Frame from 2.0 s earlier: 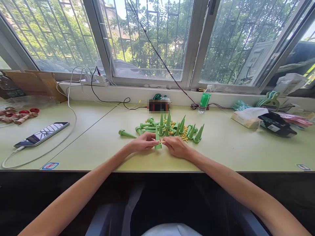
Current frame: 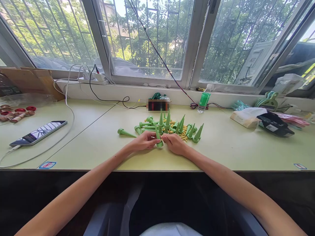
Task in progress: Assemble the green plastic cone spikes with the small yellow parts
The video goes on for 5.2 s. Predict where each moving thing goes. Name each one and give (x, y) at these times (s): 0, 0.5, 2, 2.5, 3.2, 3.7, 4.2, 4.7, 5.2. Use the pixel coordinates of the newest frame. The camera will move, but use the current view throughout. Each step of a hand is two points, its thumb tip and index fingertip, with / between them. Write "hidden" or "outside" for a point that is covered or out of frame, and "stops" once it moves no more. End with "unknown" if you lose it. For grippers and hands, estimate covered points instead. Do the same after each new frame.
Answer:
left hand: (162, 142)/(160, 143) (161, 141)/(162, 141) (160, 140)/(156, 144) (162, 141)/(161, 142) (161, 139)/(160, 142) (162, 137)/(159, 143) (161, 136)/(156, 144) (161, 136)/(155, 143) (158, 135)/(154, 139)
right hand: (162, 137)/(166, 144) (162, 135)/(166, 143) (161, 140)/(167, 145) (162, 137)/(167, 144) (162, 137)/(167, 143) (158, 144)/(165, 147) (158, 144)/(164, 147) (157, 144)/(165, 147) (160, 140)/(166, 146)

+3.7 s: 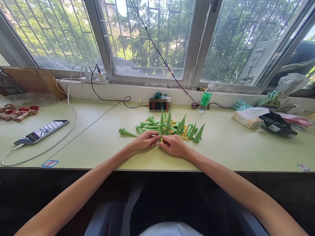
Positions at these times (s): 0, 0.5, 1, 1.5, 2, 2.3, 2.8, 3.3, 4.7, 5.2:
small yellow plastic part: (160, 143) (159, 144) (160, 140) (161, 138) (162, 137) hidden hidden hidden (161, 137) (165, 134)
left hand: (162, 137)/(159, 143) (162, 136)/(156, 143) (162, 135)/(156, 142) (159, 134)/(155, 139) (157, 137)/(155, 133) (151, 137)/(151, 138) (151, 135)/(151, 138) (150, 127)/(148, 129) (156, 135)/(154, 141) (155, 129)/(154, 131)
right hand: (158, 144)/(166, 146) (158, 144)/(164, 147) (158, 144)/(165, 147) (161, 139)/(167, 145) (162, 140)/(167, 145) (163, 140)/(166, 143) (163, 139)/(165, 142) (163, 139)/(164, 140) (162, 138)/(161, 138) (165, 135)/(164, 135)

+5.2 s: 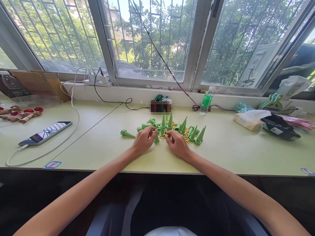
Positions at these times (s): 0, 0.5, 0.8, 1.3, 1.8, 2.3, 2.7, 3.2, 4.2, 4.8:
left hand: (157, 131)/(156, 133) (158, 133)/(152, 138) (158, 133)/(152, 138) (159, 134)/(153, 139) stops

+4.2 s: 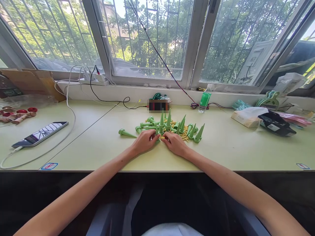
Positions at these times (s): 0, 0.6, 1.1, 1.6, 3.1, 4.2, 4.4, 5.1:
left hand: (159, 135)/(153, 140) (159, 135)/(152, 139) (158, 135)/(151, 139) (158, 135)/(152, 140) (159, 136)/(152, 140) (160, 140)/(160, 140) stops

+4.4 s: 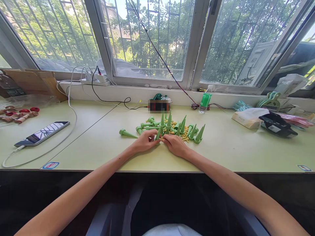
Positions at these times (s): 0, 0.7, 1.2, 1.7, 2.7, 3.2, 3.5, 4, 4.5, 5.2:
left hand: (161, 140)/(160, 141) (160, 140)/(161, 140) (160, 140)/(161, 141) (161, 139)/(161, 140) (160, 140)/(161, 140) (161, 139)/(161, 139) (161, 138)/(161, 135) (160, 137)/(155, 137) (160, 137)/(156, 138) (162, 137)/(159, 127)

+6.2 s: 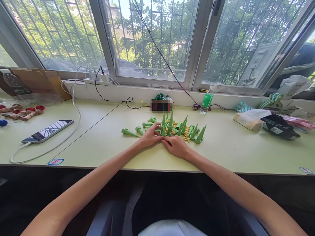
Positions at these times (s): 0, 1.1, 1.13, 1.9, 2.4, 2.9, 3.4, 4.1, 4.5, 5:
green plastic cone spike: (129, 132) (129, 132) (129, 132) (129, 132) (129, 132) (129, 132) (129, 132) (130, 134) (129, 137) (138, 140)
left hand: (164, 137)/(162, 126) (167, 137)/(163, 130) (167, 137)/(163, 129) (167, 138)/(163, 130) (168, 138)/(162, 129) (167, 137)/(163, 127) (164, 132)/(161, 123) (138, 125)/(135, 128) (136, 127)/(134, 130) (141, 142)/(138, 140)
right hand: (164, 141)/(163, 144) (171, 134)/(170, 129) (170, 134)/(170, 129) (170, 135)/(169, 133) (171, 135)/(169, 133) (172, 134)/(169, 130) (174, 132)/(173, 131) (164, 144)/(162, 144) stops

